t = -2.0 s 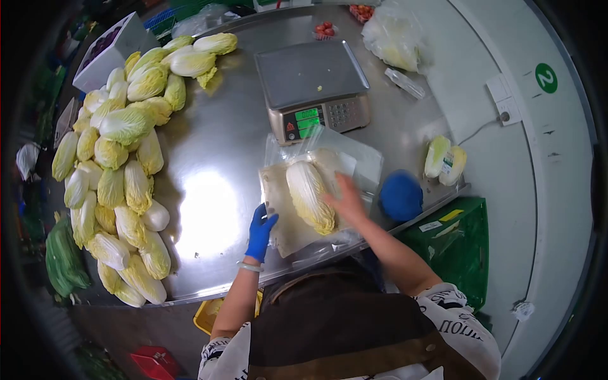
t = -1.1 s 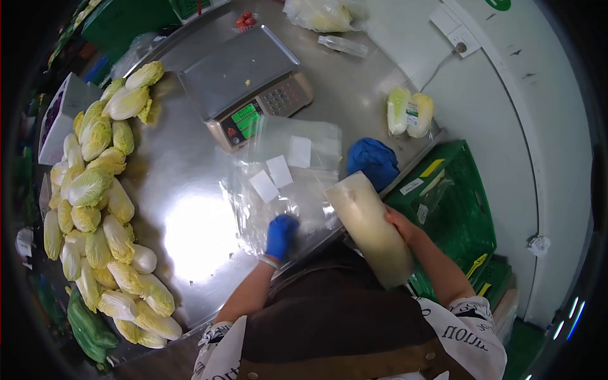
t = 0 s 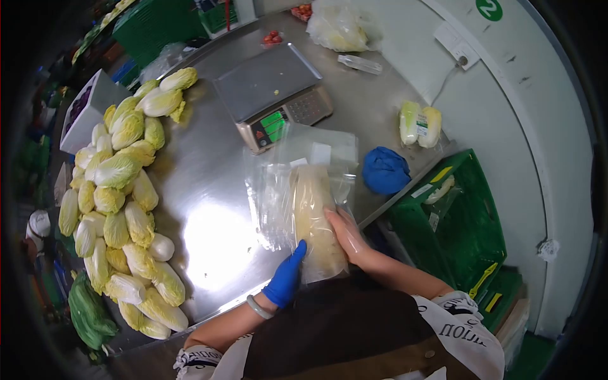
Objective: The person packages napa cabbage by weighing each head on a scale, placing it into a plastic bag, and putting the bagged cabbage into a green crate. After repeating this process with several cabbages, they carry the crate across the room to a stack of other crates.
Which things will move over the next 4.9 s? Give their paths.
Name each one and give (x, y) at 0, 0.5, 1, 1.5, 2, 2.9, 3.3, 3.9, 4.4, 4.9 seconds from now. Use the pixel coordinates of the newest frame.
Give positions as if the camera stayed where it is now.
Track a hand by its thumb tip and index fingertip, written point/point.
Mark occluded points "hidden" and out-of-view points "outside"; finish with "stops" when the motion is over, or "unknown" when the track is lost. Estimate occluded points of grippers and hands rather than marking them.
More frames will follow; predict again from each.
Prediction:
pale yellow napa cabbage: (316, 223) (296, 239) (291, 242) (304, 259) (307, 260) (309, 260) (308, 259) (306, 260) (309, 263) (300, 260)
translucent plastic wrapping sheet: (316, 218) (307, 222) (318, 133) stops
clear plastic bag: (309, 217) (285, 248) (292, 244) (314, 270) (318, 275) (319, 275) (318, 275) (313, 272) (313, 271) (303, 263)
left hand: (305, 244)/(317, 243) (274, 256)/(288, 259) (270, 257)/(279, 256) (299, 299)/(311, 297) (314, 314)/(310, 304) (310, 315)/(311, 303) (311, 318)/(310, 306) (291, 312)/(291, 300) (289, 296)/(297, 295) (281, 274)/(286, 274)
right hand: (327, 210)/(325, 208) (297, 267)/(302, 263) (321, 233)/(317, 224) (354, 272)/(348, 269) (317, 323)/(316, 317) (317, 320)/(317, 317) (312, 323)/(313, 318) (410, 299)/(405, 296) (347, 260)/(346, 269) (338, 258)/(342, 245)

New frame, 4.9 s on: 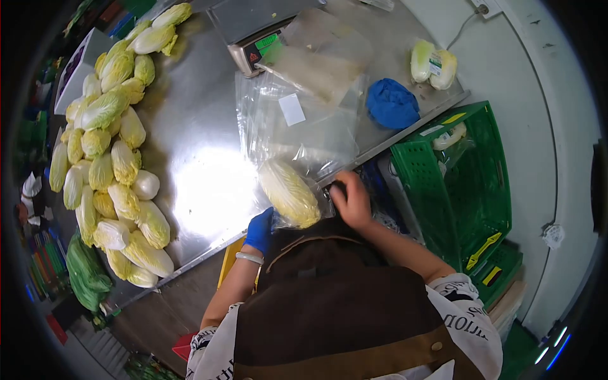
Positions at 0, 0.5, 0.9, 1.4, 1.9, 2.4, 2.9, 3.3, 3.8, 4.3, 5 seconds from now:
pale yellow napa cabbage: (290, 193) (304, 174) (415, 131) (468, 165) (460, 156) stops
translucent plastic wrapping sheet: (316, 57) (316, 57) (316, 57) (316, 57) (316, 57) (316, 60) (266, 116) (266, 125) stops
clear plastic bag: (293, 197) (304, 172) (419, 133) (467, 165) (458, 157) stops
long pale green napa cabbage: (104, 109) (104, 109) (104, 109) (104, 109) (104, 109) (104, 109) (103, 104) (181, 55) outside (259, 2) (252, 96)
plump leafy napa cabbage: (117, 70) (117, 70) (117, 70) (117, 70) (117, 70) (117, 70) (117, 70) (117, 70) (121, 66) (145, 16) (242, 1)
left hand: (269, 211)/(275, 210) (272, 170)/(271, 152) (407, 139)/(402, 126) (445, 133)/(449, 144) (439, 99)/(436, 78) (156, 122)/(128, 106) (102, 113)/(99, 94) (148, 85)/(148, 60) (121, 69)/(125, 49) (150, 20)/(134, 3) (231, 29)/(241, 5)
right hand: (332, 190)/(338, 176) (310, 178)/(311, 156) (432, 169)/(451, 132) (468, 169)/(470, 170) (474, 165)/(476, 161) (307, 102)/(299, 84) (217, 155)/(212, 132) (205, 37)/(199, 46) (258, 13)/outside (255, 10)/outside (261, 109)/(255, 70)

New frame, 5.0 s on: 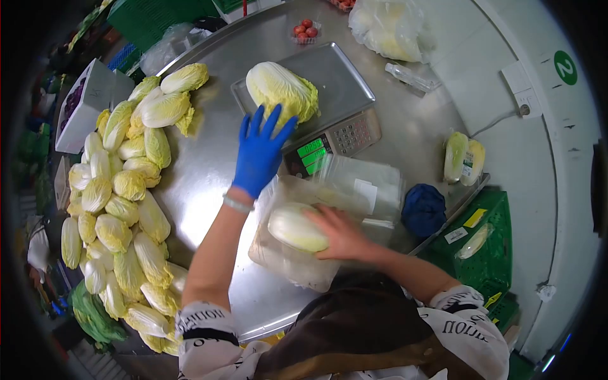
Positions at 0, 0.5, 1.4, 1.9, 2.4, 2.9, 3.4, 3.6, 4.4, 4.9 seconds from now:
translucent plastic wrapping sheet: (302, 237) (311, 236) (403, 293) (379, 290) (370, 282) (345, 276) (335, 316) (345, 299) (415, 198) (415, 198)
long pale green napa cabbage: (302, 227) (307, 231) (410, 302) (387, 298) (377, 292) (355, 295) (336, 315) (338, 312) (314, 308) (337, 309)
clear plastic bag: hidden hidden (327, 237) (328, 232) (342, 271) (351, 279) (324, 308) (326, 307) (312, 313) (347, 317)
left hand: (276, 147)/(291, 119) (286, 267)/(289, 261) (341, 265)/(340, 262) (337, 263)/(338, 261) (372, 281)/(374, 278) (347, 307)/(353, 296) (305, 322)/(313, 328) (303, 320)/(316, 327) (291, 342)/(307, 336) (334, 349)/(337, 341)
right hand: (318, 251)/(309, 207) (313, 209)/(313, 201) (421, 301)/(413, 277) (392, 292)/(387, 281) (380, 283)/(376, 271) (364, 294)/(364, 272) (348, 358)/(350, 334) (345, 353)/(344, 350) (351, 286)/(347, 278) (384, 323)/(383, 320)

